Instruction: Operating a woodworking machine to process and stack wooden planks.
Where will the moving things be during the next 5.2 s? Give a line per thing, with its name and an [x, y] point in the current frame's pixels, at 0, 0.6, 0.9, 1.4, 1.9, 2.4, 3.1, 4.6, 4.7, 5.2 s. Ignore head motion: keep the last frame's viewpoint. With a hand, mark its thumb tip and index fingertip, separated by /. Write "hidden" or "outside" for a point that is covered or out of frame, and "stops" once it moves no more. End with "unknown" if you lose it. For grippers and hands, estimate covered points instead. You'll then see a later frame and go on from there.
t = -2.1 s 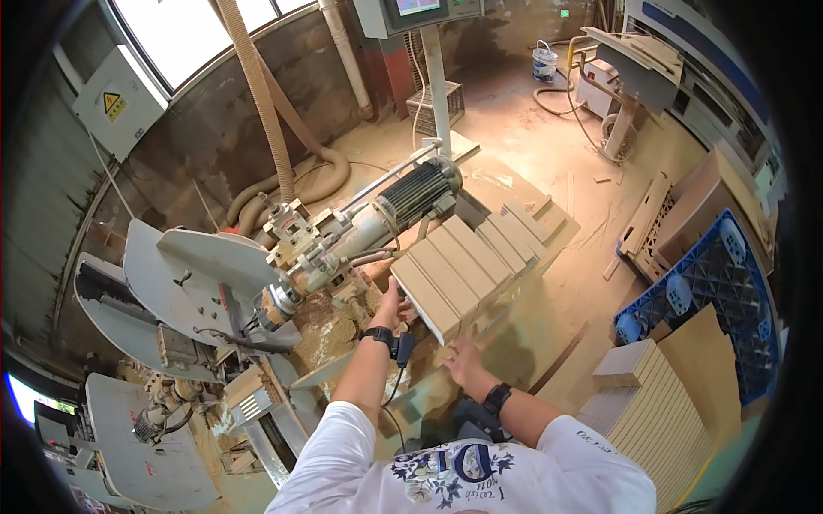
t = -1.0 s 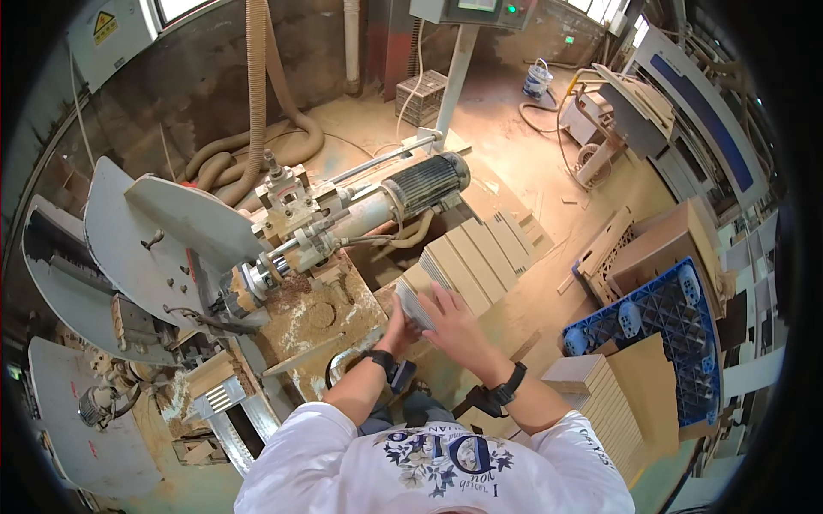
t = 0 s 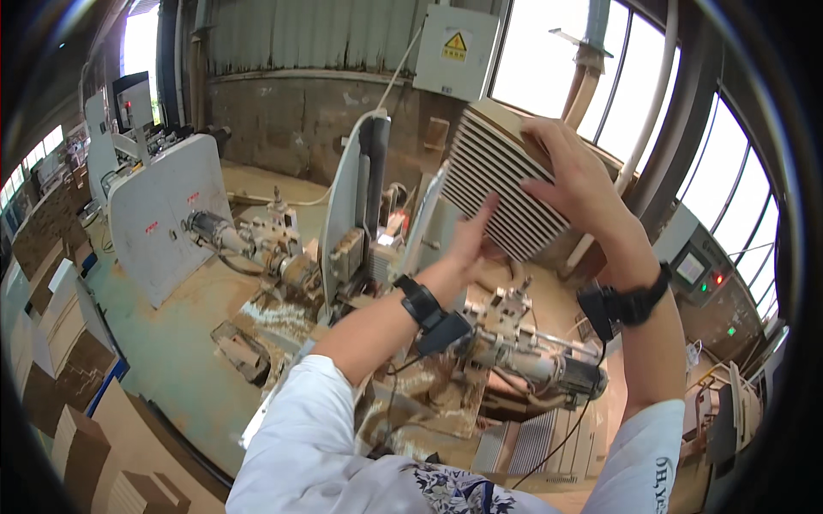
stack of white-edged planks: [508, 180] [407, 122] [392, 168] [389, 222] [379, 226] hidden hidden hidden hidden [380, 242]
stack of white-edged planks: [532, 443] [532, 443] [532, 443] [532, 443] [532, 443] [532, 443] [519, 451] [503, 399] [520, 399] [493, 189]
left hand: [492, 195]/[501, 203] [404, 134]/[409, 145] [393, 179]/[399, 189] [389, 248]/[386, 243] [369, 244]/[374, 245] [530, 391]/[525, 400] [524, 413]/[509, 429] [479, 429]/[484, 427] [491, 421]/[499, 420] [489, 216]/[481, 210]
right hand: [534, 181]/[527, 129] [442, 117]/[433, 93] [424, 162]/[414, 144] [429, 190]/[427, 177] [550, 316]/[545, 301] [545, 500]/[539, 506] [511, 486]/[507, 477] [508, 429]/[517, 401] [533, 414]/[540, 386] [512, 170]/[514, 132]

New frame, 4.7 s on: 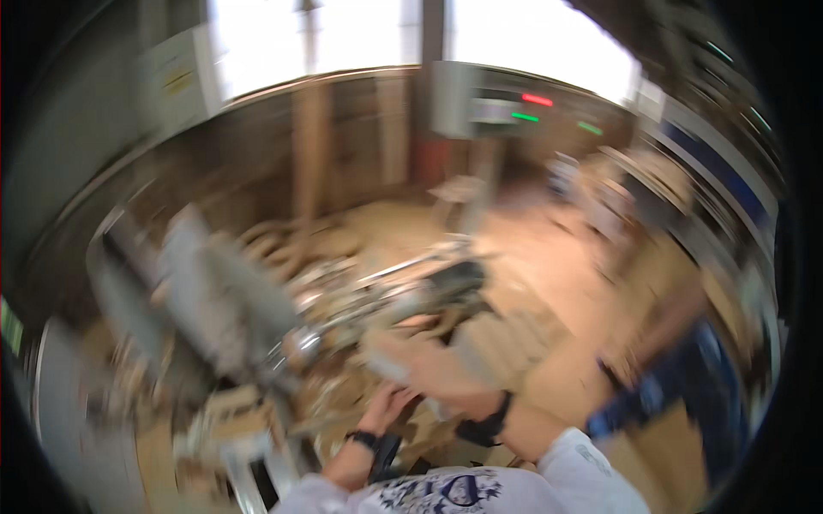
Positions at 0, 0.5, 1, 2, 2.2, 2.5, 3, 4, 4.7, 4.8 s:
stack of white-edged planks: [396, 360] [178, 235] [117, 208] [142, 276] stops
left hand: [402, 386]/[409, 379] [205, 252]/[208, 245] [132, 219]/[141, 220] [133, 420]/[143, 420] unknown
right hand: [413, 371]/[395, 343] [164, 213]/[140, 180] [131, 184]/[107, 170] [171, 293]/[156, 265] [250, 404]/[233, 388] outside/[300, 511] outside outside [294, 496]/[290, 488] [293, 496]/[290, 489]

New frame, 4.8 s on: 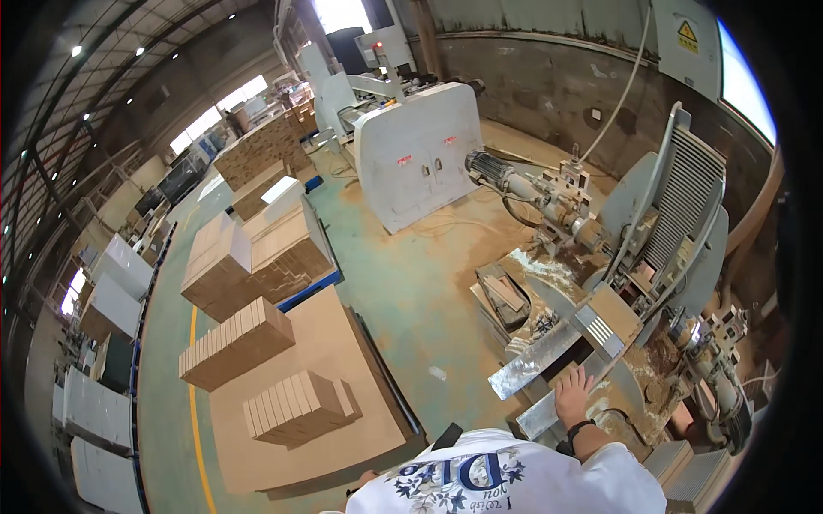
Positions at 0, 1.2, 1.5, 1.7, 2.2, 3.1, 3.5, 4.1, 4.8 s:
left hand: [387, 471]/[381, 476] [420, 418]/[412, 424] [424, 414]/[416, 419] [420, 417]/[411, 423] [417, 419]/[408, 425] [422, 418]/[413, 422] stops

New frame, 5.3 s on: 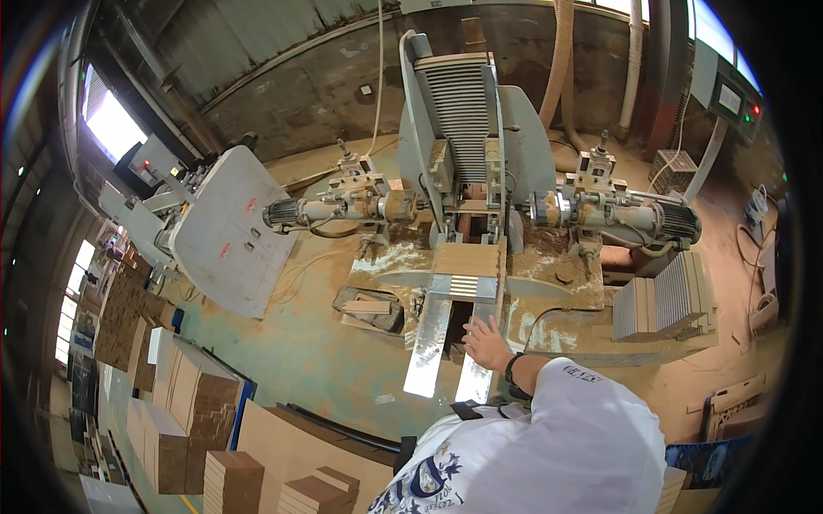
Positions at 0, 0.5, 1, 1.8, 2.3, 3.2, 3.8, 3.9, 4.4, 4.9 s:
left hand: [401, 450]/[400, 457] [415, 470]/[414, 476] [415, 469]/[416, 475] [416, 463]/[416, 469] [418, 468]/[416, 472] [419, 471]/[420, 475] [417, 472]/[415, 474] [419, 480]/[415, 481] [415, 471]/[413, 476] [411, 465]/[407, 469]

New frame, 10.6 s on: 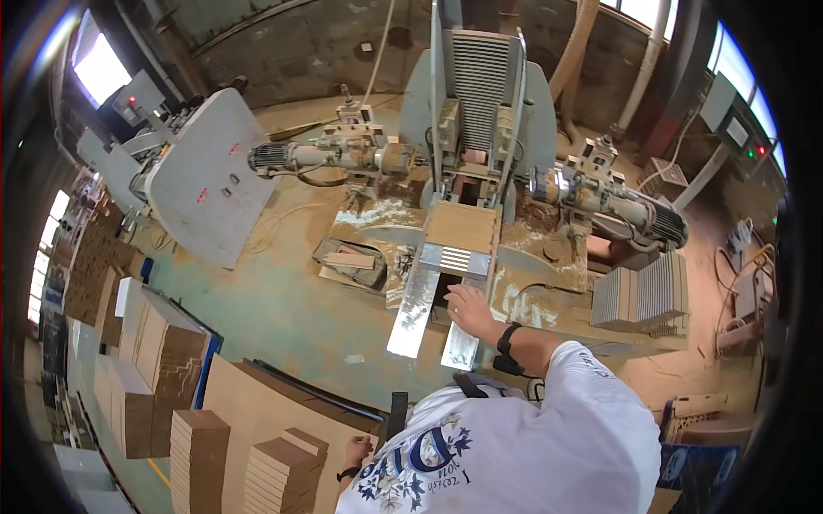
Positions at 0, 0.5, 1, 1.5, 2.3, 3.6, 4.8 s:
ribbed shiny metal block: [455, 260] [452, 261] [452, 274] [481, 299] [451, 214] [460, 219] [466, 221]
batch of machined brown planks: [462, 227] [462, 227] [462, 227] [460, 225] [455, 249] [450, 284] [450, 289]
left hand: [369, 436]/[367, 441] [422, 291]/[419, 283] [445, 259]/[445, 254] [446, 260]/[453, 243] [467, 265]/[467, 236] [455, 323]/[461, 280] [458, 325]/[444, 308]
right hand: [453, 312]/[450, 296] [471, 285]/[475, 264] [460, 299]/[465, 277] [499, 321]/[491, 302] [456, 226]/[457, 210] [475, 230]/[467, 213] [445, 278]/[450, 258]

